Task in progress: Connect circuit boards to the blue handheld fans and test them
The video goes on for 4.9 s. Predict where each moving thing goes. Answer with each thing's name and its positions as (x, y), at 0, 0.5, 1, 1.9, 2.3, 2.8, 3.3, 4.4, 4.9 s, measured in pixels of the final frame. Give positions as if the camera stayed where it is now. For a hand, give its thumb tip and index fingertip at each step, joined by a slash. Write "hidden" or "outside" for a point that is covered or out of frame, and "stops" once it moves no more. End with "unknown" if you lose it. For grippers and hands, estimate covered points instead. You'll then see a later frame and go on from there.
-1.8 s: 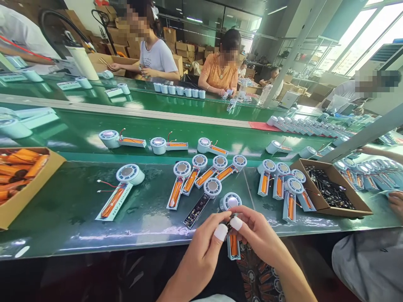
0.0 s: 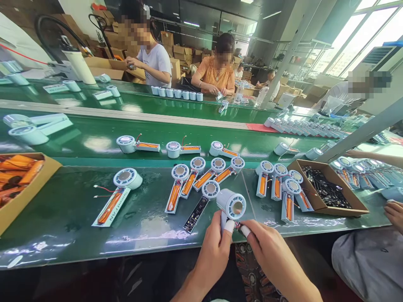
blue handheld fan: (229, 213) (229, 216) (233, 224) (230, 220) (231, 219) (234, 214) (242, 205) (239, 199) (238, 199)
blue handheld fan with circuit board: (201, 204) (201, 204) (201, 204) (201, 204) (201, 204) (201, 204) (201, 204) (213, 200) (213, 200)
black circuit board: (242, 228) (233, 242) (242, 247) (238, 233) (242, 232) (237, 237) (243, 216) (240, 210) (240, 210)
left hand: (231, 221)/(230, 214) (228, 222)/(230, 226) (225, 215)/(236, 227) (230, 220)/(234, 216) (228, 217)/(233, 209) (232, 219)/(230, 206) (235, 218)/(240, 214) (211, 221)/(213, 207) (210, 217)/(214, 202)
right hand: (246, 231)/(240, 234) (238, 243)/(242, 265) (235, 232)/(246, 264) (239, 237)/(237, 230) (241, 245)/(240, 220) (241, 252)/(243, 218) (246, 231)/(250, 203) (241, 223)/(240, 205) (238, 219)/(238, 201)

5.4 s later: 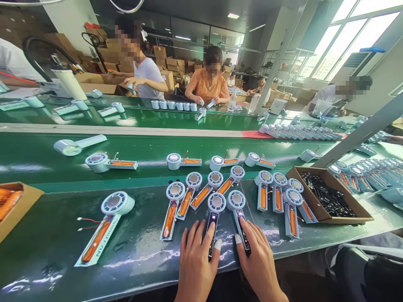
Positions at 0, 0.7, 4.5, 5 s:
blue handheld fan: (239, 216) (239, 217) (272, 145) (272, 145)
blue handheld fan with circuit board: (213, 219) (213, 220) (258, 149) (258, 149)
blue handheld fan: (182, 161) (182, 161) (155, 165) (155, 161)
blue handheld fan: (223, 162) (223, 162) (161, 158) (162, 155)
blue handheld fan: (259, 161) (259, 161) (168, 152) (171, 152)
left hand: (210, 241)/(214, 223) (208, 243)/(215, 223) outside unknown
right hand: (242, 239)/(240, 219) (242, 239)/(240, 220) (166, 159)/(168, 156) (169, 160)/(172, 156)

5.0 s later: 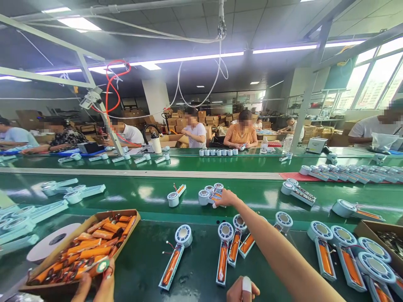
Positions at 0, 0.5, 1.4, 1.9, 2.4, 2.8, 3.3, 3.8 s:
blue handheld fan: (208, 199) (249, 243) (267, 260) (270, 265) (270, 257) (267, 260) (268, 279) (268, 273)
blue handheld fan: (213, 194) (261, 232) (284, 255) stops
blue handheld fan: (221, 191) (276, 232) (305, 267) stops
black circuit board: hidden hidden hidden outside (259, 283) (249, 277) (251, 281) (254, 283)
right hand: (218, 198)/(220, 195) (255, 261)/(268, 227) (401, 243)/(401, 253) outside outside (273, 281)/(263, 278) (268, 283)/(265, 285) (275, 293)/(260, 273)

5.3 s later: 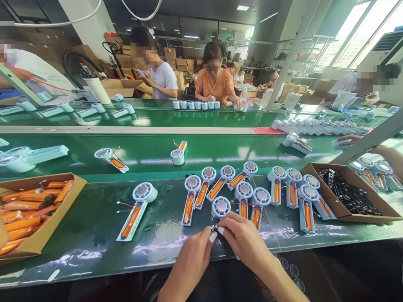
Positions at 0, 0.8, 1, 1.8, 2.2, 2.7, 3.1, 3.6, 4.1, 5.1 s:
blue handheld fan: (224, 221) (224, 221) (224, 221) (224, 221) (224, 221) (224, 221) (224, 221) (224, 221) (222, 228) (221, 230)
black circuit board: (214, 228) (206, 230) (207, 230) (207, 232) (209, 232) (214, 227) (211, 230) (209, 233) (206, 236) (207, 233)
left hand: (206, 239)/(214, 245) (206, 235)/(208, 223) (205, 236)/(208, 222) (214, 231)/(218, 234) (212, 237)/(213, 226) (208, 240)/(215, 224) (213, 234)/(218, 225) (204, 240)/(213, 220) (199, 250)/(219, 232) (202, 241)/(211, 225)
right hand: (223, 227)/(218, 230) (239, 224)/(231, 218) (225, 227)/(218, 229) (219, 233)/(212, 232) (221, 225)/(214, 227) (221, 226)/(215, 229) (222, 226)/(215, 223) (240, 234)/(229, 219) (226, 221)/(221, 212) (221, 227)/(214, 228)

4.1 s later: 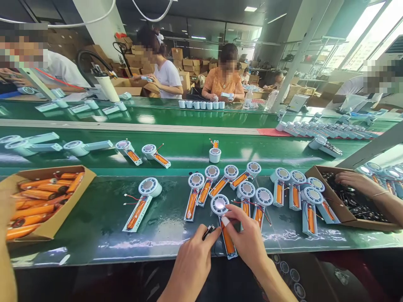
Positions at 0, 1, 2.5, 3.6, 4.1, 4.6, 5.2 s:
black circuit board: (208, 232) (209, 229) (211, 230) (234, 254) (241, 251) (251, 234) (234, 244)
left hand: (201, 245)/(221, 229) (204, 236)/(213, 221) (210, 234)/(223, 224) unknown
right hand: (228, 218)/(224, 209) (223, 223)/(216, 225) (218, 227)/(214, 227) (225, 236)/(225, 241) (236, 229)/(233, 226) (243, 230)/(240, 224) (226, 247)/(237, 269)

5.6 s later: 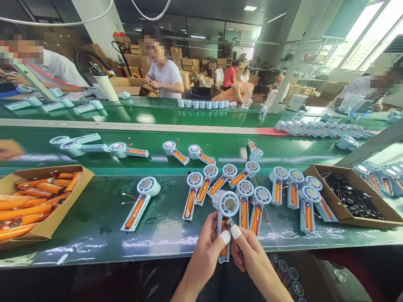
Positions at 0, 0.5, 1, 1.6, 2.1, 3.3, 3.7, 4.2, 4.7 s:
blue handheld fan: (225, 221) (224, 216) (219, 211) (218, 208) (216, 200) (213, 210) stops
blue handheld fan: (244, 201) (244, 201) (244, 201) (244, 201) (244, 201) (244, 200) (242, 222) stops
black circuit board: (235, 235) (232, 234) (225, 225) (220, 215) (216, 208) (207, 218) stops
black circuit board: hidden hidden hidden hidden (347, 181) (228, 220) (225, 222) (223, 222) (220, 222)
left hand: (227, 229)/(225, 213) (223, 218)/(225, 216) (221, 221)/(216, 208) (220, 216)/(221, 224) (217, 208)/(213, 209) (226, 227)/(232, 219) (229, 223)/(234, 220) (234, 221)/(233, 219) (232, 222)/(229, 217)
right hand: (231, 226)/(235, 251) (231, 244)/(231, 222) (230, 247)/(225, 216) (218, 256)/(218, 219) (335, 180)/(336, 178) (244, 203)/(235, 203) (246, 214)/(241, 218) (250, 234)/(238, 215) (239, 227)/(230, 225)

